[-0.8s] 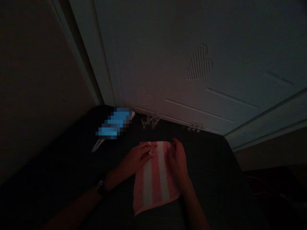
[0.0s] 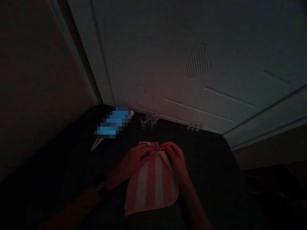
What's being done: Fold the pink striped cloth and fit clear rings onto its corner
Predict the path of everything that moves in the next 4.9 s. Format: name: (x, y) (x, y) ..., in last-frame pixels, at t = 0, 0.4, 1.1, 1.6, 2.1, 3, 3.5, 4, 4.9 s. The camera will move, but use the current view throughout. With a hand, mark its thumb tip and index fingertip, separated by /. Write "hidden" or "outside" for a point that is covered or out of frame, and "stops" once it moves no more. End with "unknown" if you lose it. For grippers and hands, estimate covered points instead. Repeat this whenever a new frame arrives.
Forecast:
left hand: (152, 156)/(155, 154) (151, 155)/(154, 152) (150, 154)/(155, 149) (149, 154)/(155, 149) (150, 154)/(155, 149) (149, 153)/(155, 148) (150, 153)/(155, 150) (151, 155)/(155, 151) (150, 152)/(151, 148)
right hand: (167, 148)/(162, 147) (164, 152)/(160, 149) (164, 152)/(159, 147) (162, 151)/(160, 147) (161, 151)/(162, 143) (161, 152)/(159, 146) (166, 150)/(161, 146) (166, 150)/(161, 145) (168, 149)/(164, 144)

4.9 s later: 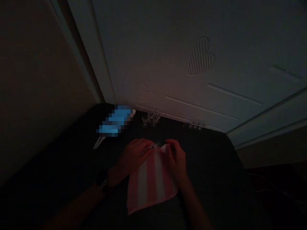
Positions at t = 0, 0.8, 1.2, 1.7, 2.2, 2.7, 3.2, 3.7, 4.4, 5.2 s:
small clear ring-shaped piece: (155, 146) (159, 152) (158, 154) (158, 151) (158, 151) (157, 149) (154, 149) (154, 148) (156, 152) (158, 155)
left hand: (151, 151)/(153, 147) (152, 155)/(157, 151) (153, 154)/(157, 150) (154, 156)/(158, 151) (153, 155)/(157, 150) (152, 153)/(157, 148) (153, 152)/(155, 148) (152, 151)/(154, 148) (153, 153)/(155, 151) (154, 157)/(157, 152)
right hand: (170, 148)/(166, 143) (169, 150)/(166, 145) (169, 150)/(164, 146) (168, 152)/(162, 150) (168, 151)/(163, 146) (167, 151)/(163, 143) (168, 149)/(168, 142) (168, 150)/(169, 142) (172, 147)/(174, 140) (166, 149)/(165, 145)

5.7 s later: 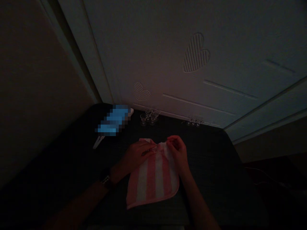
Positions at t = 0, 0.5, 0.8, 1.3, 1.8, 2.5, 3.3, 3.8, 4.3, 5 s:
left hand: (154, 152)/(158, 147) (153, 152)/(157, 147) (152, 150)/(157, 144) (152, 150)/(156, 144) (152, 151)/(156, 145) (155, 156)/(158, 154) (152, 149)/(155, 145) (152, 150)/(156, 146) (152, 150)/(155, 146) (154, 152)/(156, 150)
right hand: (169, 142)/(169, 139) (171, 142)/(168, 140) (165, 145)/(165, 140) (161, 146)/(160, 143) (160, 150)/(159, 141) (163, 145)/(164, 150) (162, 147)/(160, 142) (160, 149)/(159, 144) (160, 147)/(158, 143) (162, 146)/(155, 146)

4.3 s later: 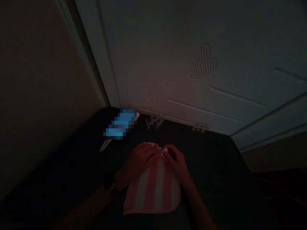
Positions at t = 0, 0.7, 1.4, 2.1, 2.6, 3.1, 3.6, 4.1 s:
right hand: (165, 153)/(163, 149) (167, 152)/(160, 152) (165, 154)/(166, 146) (174, 151)/(168, 148) (172, 152)/(166, 149) (166, 154)/(163, 148) (165, 155)/(160, 147) (167, 152)/(160, 151)

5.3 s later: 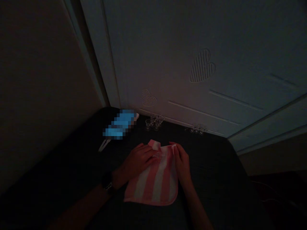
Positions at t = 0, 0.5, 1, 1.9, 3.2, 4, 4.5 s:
right hand: (177, 148)/(171, 144) (176, 148)/(169, 147) (172, 149)/(165, 148) (163, 156)/(159, 150) (170, 154)/(165, 149) (168, 153)/(164, 146) (163, 157)/(160, 149)

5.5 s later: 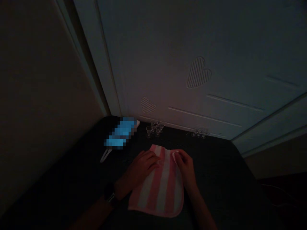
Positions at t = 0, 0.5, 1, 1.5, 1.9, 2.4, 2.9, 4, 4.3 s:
pink and white striped cloth: (159, 181) (157, 183) (157, 179) (163, 172) (161, 175) stops
small clear ring-shaped piece: (160, 160) (161, 160) (161, 159) (162, 158) (159, 158) (161, 157) (175, 149) (170, 159) (175, 156)
left hand: (158, 164)/(162, 161) (158, 162)/(161, 160) (157, 163)/(160, 161) (158, 162)/(160, 160) (159, 161)/(160, 154) (160, 163)/(163, 153) (157, 161)/(163, 152) (155, 160)/(160, 160) (157, 159)/(159, 160)
right hand: (177, 153)/(173, 153) (171, 155)/(166, 155) (165, 163)/(162, 154) (179, 152)/(177, 153) (168, 162)/(164, 158) (162, 163)/(162, 160) (175, 155)/(173, 150) (167, 160)/(166, 156) (173, 157)/(171, 154)

